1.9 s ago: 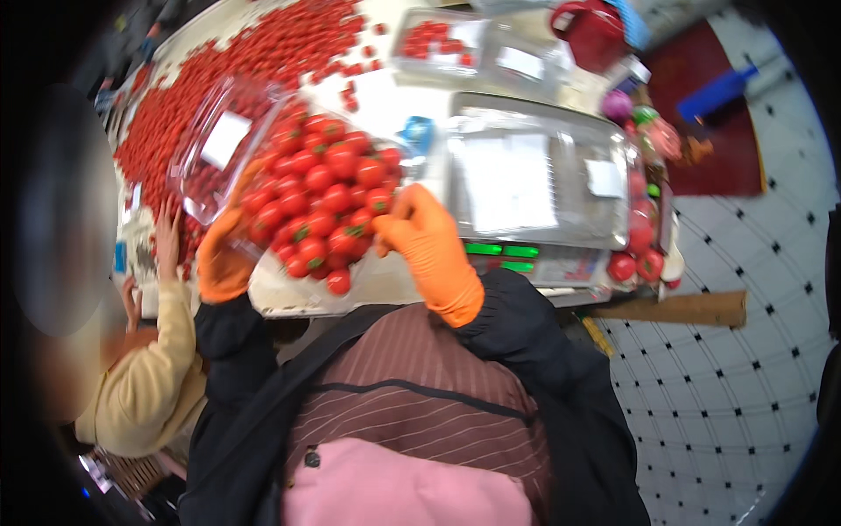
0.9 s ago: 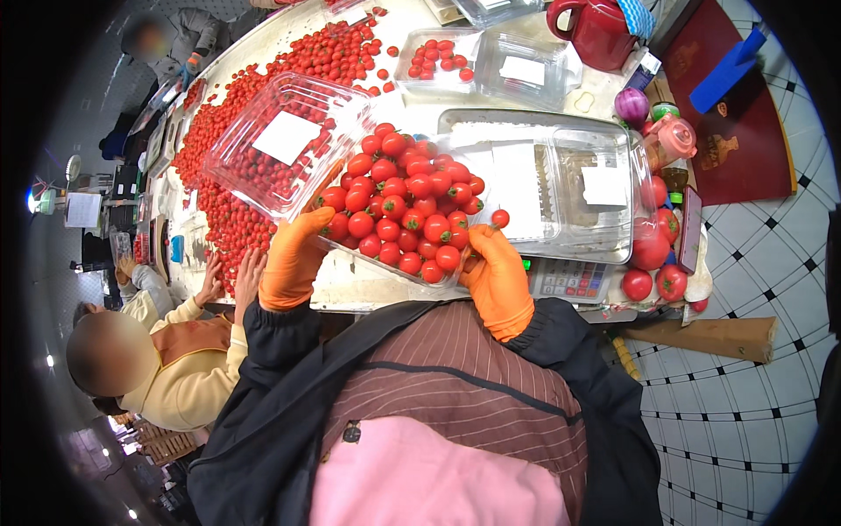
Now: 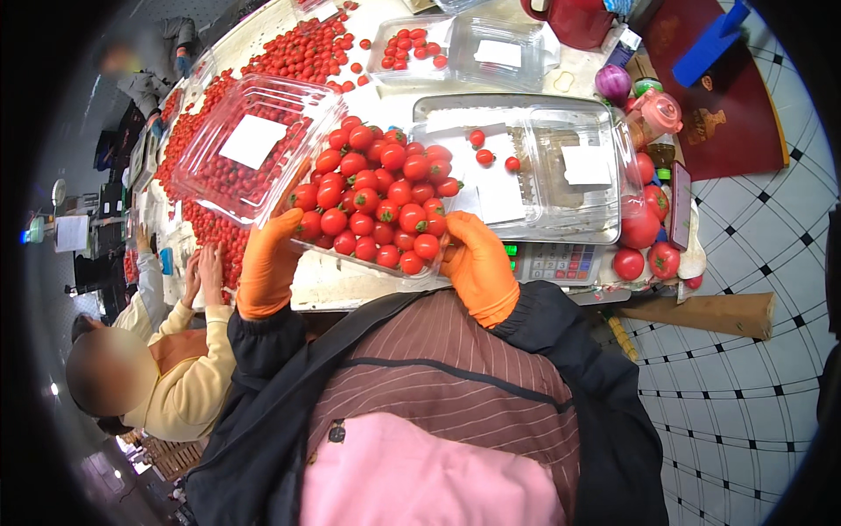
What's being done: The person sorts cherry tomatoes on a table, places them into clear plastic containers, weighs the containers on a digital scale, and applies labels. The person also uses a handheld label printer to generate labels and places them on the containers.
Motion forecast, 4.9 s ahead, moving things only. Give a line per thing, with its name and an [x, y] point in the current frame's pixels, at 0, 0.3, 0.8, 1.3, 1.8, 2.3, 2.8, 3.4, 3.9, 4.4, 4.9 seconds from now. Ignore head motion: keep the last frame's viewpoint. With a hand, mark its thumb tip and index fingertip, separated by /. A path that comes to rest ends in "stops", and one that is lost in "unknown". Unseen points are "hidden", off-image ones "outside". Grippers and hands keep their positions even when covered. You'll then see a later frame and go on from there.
clear clamshell container of cherry tomatoes: [344, 188] [350, 186] [353, 176] [351, 176] [340, 180] [339, 179] [344, 179] [337, 175] [331, 180] [333, 178] [331, 171]
left hand: [292, 213]/[313, 167] [282, 216]/[309, 164] [258, 194]/[290, 136] [272, 206]/[309, 150] [266, 219]/[297, 164] [265, 217]/[295, 167] [273, 220]/[302, 160] [281, 217]/[305, 161] [288, 220]/[310, 164] [304, 216]/[323, 176] [314, 215]/[330, 168]
right hand: [455, 220]/[445, 223] [457, 226]/[449, 223] [677, 222]/[702, 228] [658, 225]/[686, 210] [660, 229]/[688, 217] [675, 239]/[715, 214] [671, 236]/[708, 212] [685, 211]/[716, 201] [501, 231]/[500, 206] [421, 235]/[400, 219] [397, 240]/[383, 229]

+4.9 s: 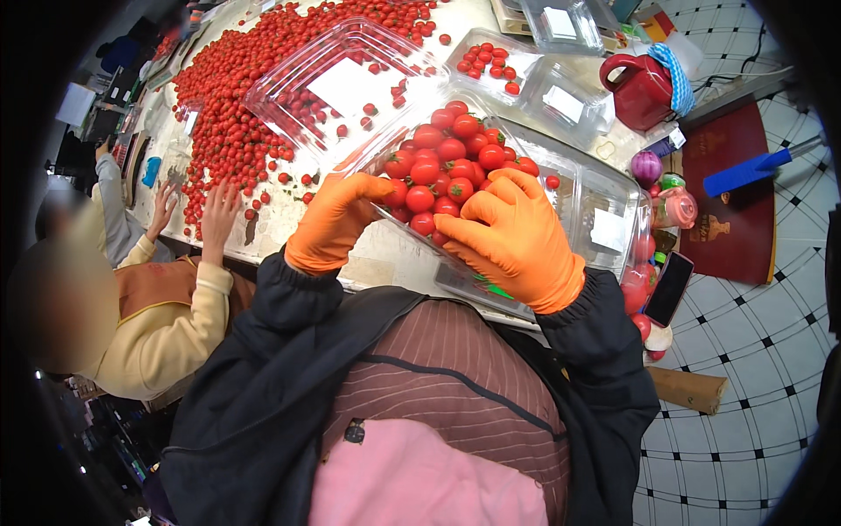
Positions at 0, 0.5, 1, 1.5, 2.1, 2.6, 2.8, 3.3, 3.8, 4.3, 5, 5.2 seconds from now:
clear clamshell container of cherry tomatoes: [414, 147] [418, 152] [424, 143] [428, 139] [418, 155] [425, 153] [421, 152] [426, 157] [428, 158] [411, 153] [425, 158] [420, 150]
pair of cherry tomatoes: hidden hidden hidden hidden [545, 158] [565, 171] [572, 174] [580, 182] hidden hidden hidden hidden
left hand: [383, 184]/[409, 144] [378, 177]/[404, 146] [393, 180]/[416, 137] [397, 181]/[417, 137] [369, 174]/[396, 133] [375, 178]/[403, 135] [376, 180]/[404, 136] [390, 188]/[406, 137] [404, 191]/[421, 158] [348, 178]/[379, 128] [372, 164]/[390, 127] [365, 165]/[384, 130]
right hand: [459, 240]/[454, 225] [487, 243]/[484, 222] [465, 236]/[465, 223] [458, 228]/[433, 214] [553, 165]/[546, 134] [591, 160]/[548, 153] [597, 153]/[549, 154] [599, 163]/[561, 146] [472, 219]/[477, 165] [508, 267]/[496, 253] [473, 256]/[457, 258] [469, 254]/[456, 256]

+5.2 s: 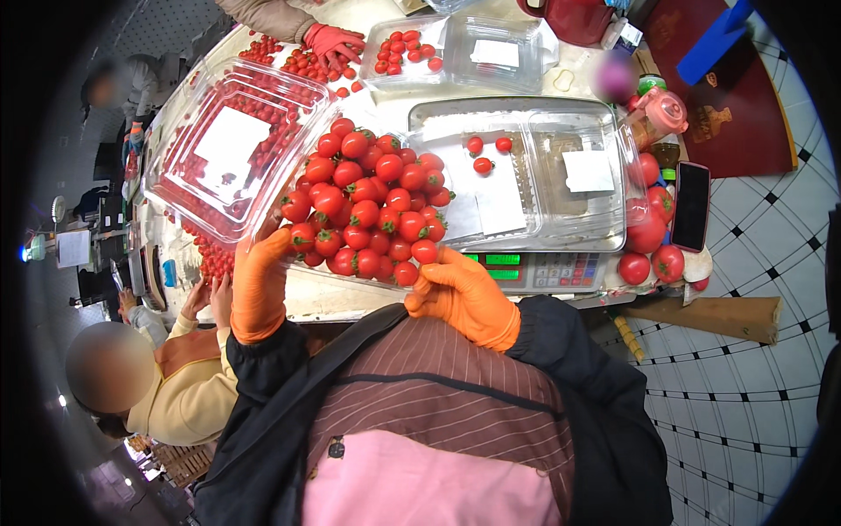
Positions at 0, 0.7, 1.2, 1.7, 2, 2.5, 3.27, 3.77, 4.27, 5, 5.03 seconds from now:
clear clamshell container of cherry tomatoes: [331, 189] [320, 201] [310, 204] [316, 198] [316, 201] [318, 197] [316, 200] [321, 201] [319, 200] [330, 206] [329, 206]
left hand: [281, 233]/[296, 186] [267, 245]/[283, 188] [269, 245]/[281, 190] [280, 238]/[293, 191] [280, 238]/[291, 194] [263, 240]/[278, 192] [269, 260]/[286, 190] [275, 256]/[289, 196] [270, 262]/[285, 192] [273, 256]/[294, 190] [275, 255]/[294, 190]
right hand: [428, 262]/[419, 268] [422, 268]/[417, 276] [422, 273]/[432, 278] [413, 252]/[411, 237] [452, 204]/[457, 217] [418, 276]/[409, 287] [415, 281]/[414, 289] [418, 279]/[416, 287] [413, 289]/[420, 295] [469, 185]/[468, 164] [464, 187]/[463, 166]

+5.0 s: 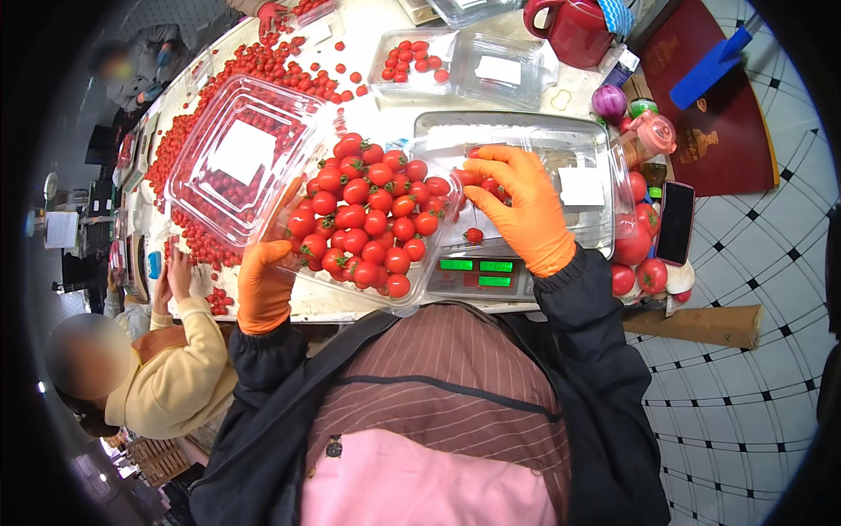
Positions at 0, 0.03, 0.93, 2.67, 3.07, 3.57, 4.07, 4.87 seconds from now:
clear clamshell container of cherry tomatoes: [338, 203] [338, 202] [337, 202] [328, 188] [275, 200] [321, 211] [338, 200] [329, 204]
left hand: [279, 246]/[302, 184] [281, 246]/[302, 184] [287, 249]/[307, 187] [330, 203]/[329, 172] [326, 210]/[322, 181] [294, 253]/[305, 214] [286, 244]/[304, 184] [262, 241]/[276, 190]
right hand: [473, 192]/[474, 172] [468, 193]/[469, 174] [482, 191]/[488, 165] [423, 47]/[365, 30] [265, 412]/[227, 374] [494, 242]/[482, 238] [441, 265]/[436, 272] [416, 258]/[412, 266]

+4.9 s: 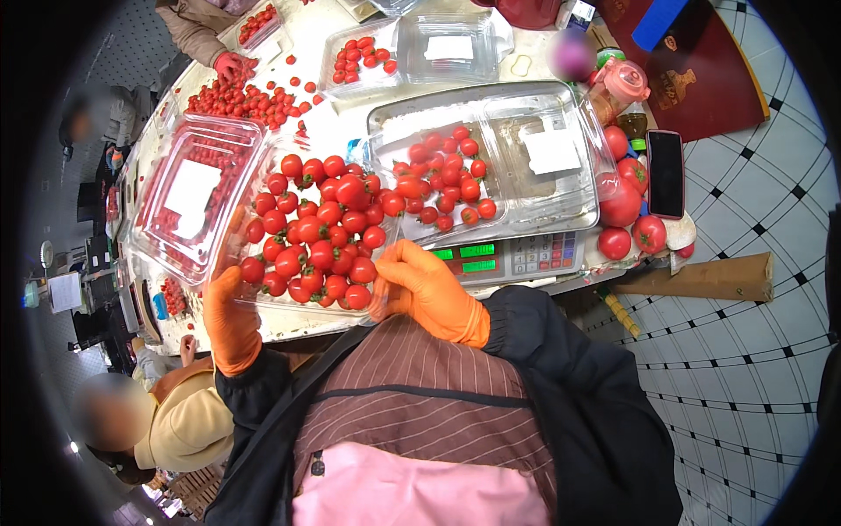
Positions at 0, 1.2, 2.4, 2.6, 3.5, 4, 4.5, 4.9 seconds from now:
clear clamshell container of cherry tomatoes: [286, 224] [280, 218] [278, 215] [287, 219] [278, 220] [279, 213] [283, 210] [308, 207]
left hand: [229, 273]/[239, 220] [226, 273]/[237, 214] [230, 267]/[245, 215] [235, 262]/[249, 215] [231, 265]/[243, 213] [232, 266]/[242, 212] [247, 275]/[244, 209] [265, 262]/[269, 199]
right hand: [383, 260]/[381, 268] [385, 258]/[383, 266] [382, 260]/[383, 269] [382, 260]/[384, 269] [379, 262]/[380, 270] [380, 259]/[381, 268] [387, 256]/[388, 262] [366, 256]/[382, 254]

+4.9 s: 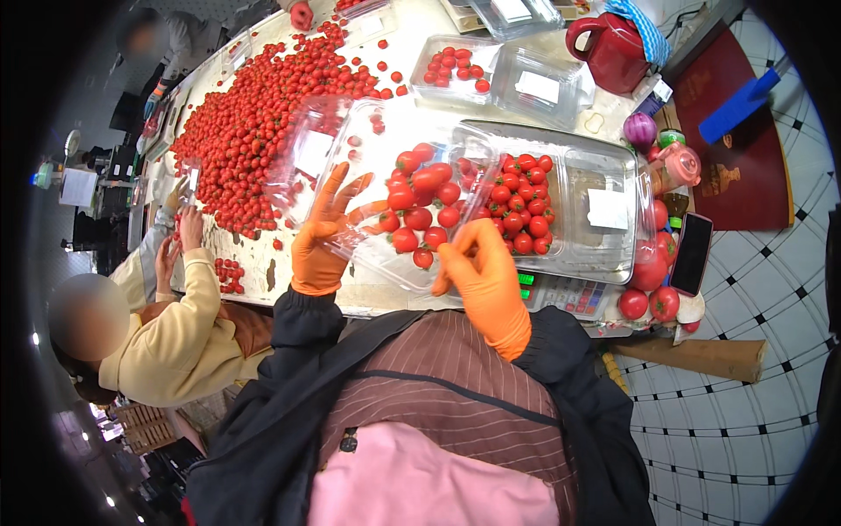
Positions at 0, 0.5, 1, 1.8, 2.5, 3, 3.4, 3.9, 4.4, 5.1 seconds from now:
clear clamshell container of cherry tomatoes: [394, 187] [391, 194] [371, 203] [338, 203] [325, 188] [342, 186] [345, 186] [351, 184] [376, 176] [375, 175]
cherry tomato: hidden hidden hidden hidden hidden [538, 206] [544, 190] hidden hidden hidden
left hand: [330, 224]/[348, 166] [336, 218]/[358, 165] [310, 214]/[326, 167] [254, 209]/[281, 170] [254, 206]/[275, 169] [266, 201]/[288, 165] [268, 205]/[288, 167] [277, 201]/[297, 164] [318, 193]/[330, 152] [319, 190]/[333, 149]
right hand: [439, 251]/[453, 254] [454, 252]/[468, 253] [432, 267]/[438, 272] [443, 268]/[449, 256] [537, 168]/[535, 148] [542, 212]/[539, 195] [556, 185]/[542, 179] [523, 170]/[521, 153] [456, 258]/[445, 271] [456, 260]/[445, 275]

